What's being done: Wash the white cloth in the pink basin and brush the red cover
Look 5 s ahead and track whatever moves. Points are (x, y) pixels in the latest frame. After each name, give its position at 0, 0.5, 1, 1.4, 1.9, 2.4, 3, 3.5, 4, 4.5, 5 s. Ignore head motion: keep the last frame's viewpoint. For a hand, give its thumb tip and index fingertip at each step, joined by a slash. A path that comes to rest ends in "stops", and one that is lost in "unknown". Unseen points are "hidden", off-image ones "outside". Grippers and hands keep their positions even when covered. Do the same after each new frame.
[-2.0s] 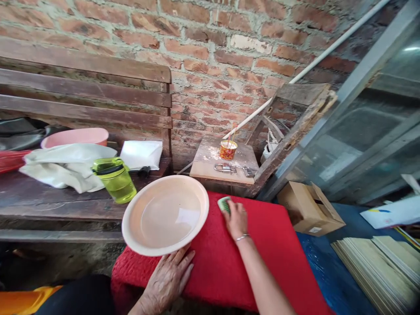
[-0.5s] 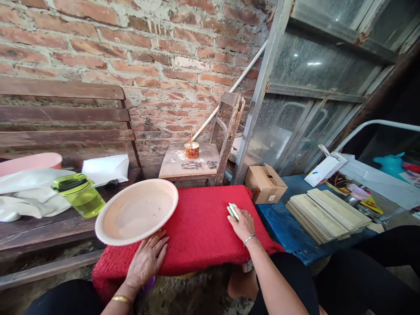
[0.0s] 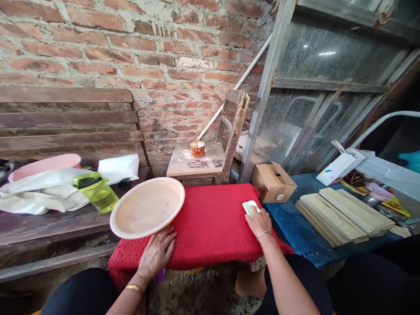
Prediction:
light green scrub brush: (251, 208) (225, 214) (220, 213) (246, 207) (266, 211) (250, 219) (228, 230) (190, 249) (241, 223) (253, 221) (218, 220)
right hand: (247, 215)/(249, 208) (224, 224)/(225, 215) (219, 222)/(221, 213) (241, 214)/(245, 207) (260, 215)/(265, 210) (248, 228)/(251, 222) (229, 244)/(231, 233) (195, 259)/(194, 245) (233, 232)/(241, 225) (242, 225)/(251, 221) (214, 230)/(220, 221)

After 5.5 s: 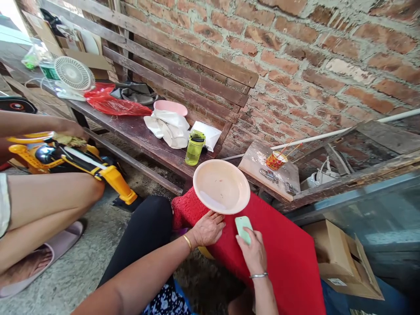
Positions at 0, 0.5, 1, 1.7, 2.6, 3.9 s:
light green scrub brush: (244, 228) (249, 222) (252, 218) (276, 223) hidden (297, 253)
left hand: (222, 230)/(224, 226) (222, 230)/(224, 226) (221, 231)/(225, 227) (221, 232)/(225, 227) (219, 230)/(225, 225) (215, 222)/(223, 219)
right hand: (243, 236)/(245, 229) (246, 226)/(250, 223) (249, 222)/(253, 220) (266, 221)/(271, 222) unknown

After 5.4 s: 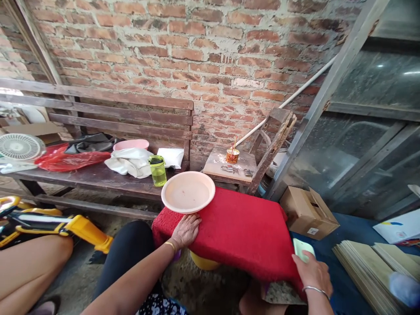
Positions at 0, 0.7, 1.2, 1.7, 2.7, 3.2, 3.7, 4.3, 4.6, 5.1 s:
light green scrub brush: (303, 250) (297, 249) (254, 236) (228, 228) (202, 231) (193, 222) (205, 218) (209, 227) (205, 232) (283, 253)
left hand: (196, 226)/(202, 221) (197, 226)/(203, 221) (200, 227)/(204, 222) (185, 218)/(192, 212) (180, 198)/(178, 192) (181, 195)/(178, 187) (181, 193)/(178, 187) (178, 201)/(176, 194) (175, 198)/(170, 193) (188, 204)/(190, 198)
right hand: (293, 251)/(298, 252) (290, 253)/(295, 253) (251, 243)/(253, 239) (224, 234)/(229, 230) (196, 238)/(205, 232) (188, 227)/(198, 222) (197, 223)/(210, 218) (202, 235)/(211, 229) (200, 240)/(208, 234) (273, 253)/(283, 256)

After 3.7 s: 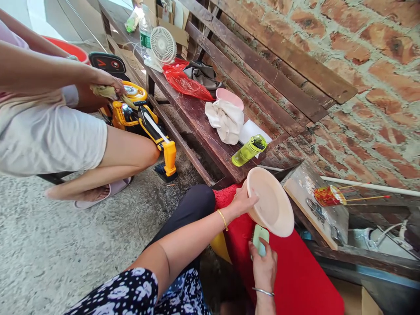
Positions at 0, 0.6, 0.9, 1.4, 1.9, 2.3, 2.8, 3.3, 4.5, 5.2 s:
light green scrub brush: (261, 239) (260, 254) (257, 258) outside (260, 278) outside outside (254, 250) outside (251, 244)
left hand: (259, 198)/(255, 184) (248, 200)/(247, 188) (246, 194)/(242, 181) (259, 217)/(264, 212) (257, 214)/(260, 213) (264, 232)/(264, 225) (262, 234)/(263, 230) (262, 233)/(264, 230) (261, 232)/(264, 230) (264, 231)/(271, 226)
right hand: (254, 240)/(261, 239) (253, 258)/(258, 253) (251, 264)/(255, 258) outside (253, 291)/(256, 277) outside outside (248, 262)/(252, 249) outside (245, 256)/(247, 245)

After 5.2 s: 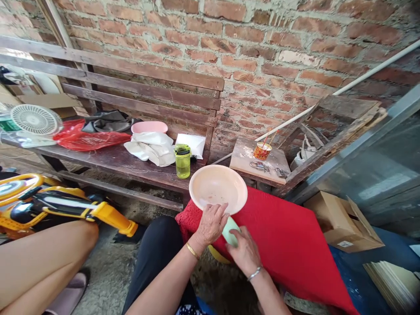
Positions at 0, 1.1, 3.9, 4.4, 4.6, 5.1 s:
light green scrub brush: (230, 230) (268, 236) (251, 197) (347, 251) (305, 225) (260, 218)
left hand: (225, 214)/(229, 205) (226, 213)/(228, 209) (257, 205)/(249, 198) (357, 265)/(338, 246) (314, 239)/(301, 226) (264, 231)/(256, 219)
right hand: (230, 244)/(228, 234) (266, 248)/(267, 239) unknown

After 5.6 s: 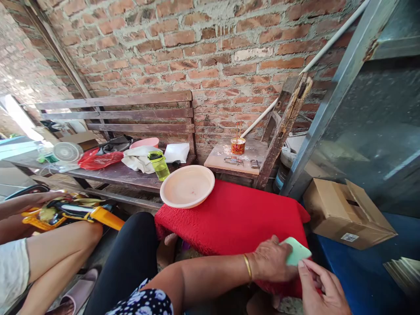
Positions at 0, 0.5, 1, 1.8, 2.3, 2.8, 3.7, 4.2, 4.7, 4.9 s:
light green scrub brush: (295, 252) (240, 212) (219, 207) (194, 219) (228, 231) (249, 250) (205, 226) (262, 250) (215, 211) (253, 240)
left hand: (298, 271)/(287, 252) (240, 224)/(236, 211) (222, 218)/(218, 207) (197, 228)/(196, 218) (228, 250)/(225, 233) (246, 267)/(243, 243) (206, 243)/(204, 227) (264, 275)/(258, 249) (220, 221)/(215, 210) (249, 261)/(247, 239)
right hand: (302, 263)/(302, 263) (290, 256)/(291, 256) (281, 254)/(283, 254) (294, 248)/(314, 257) stops

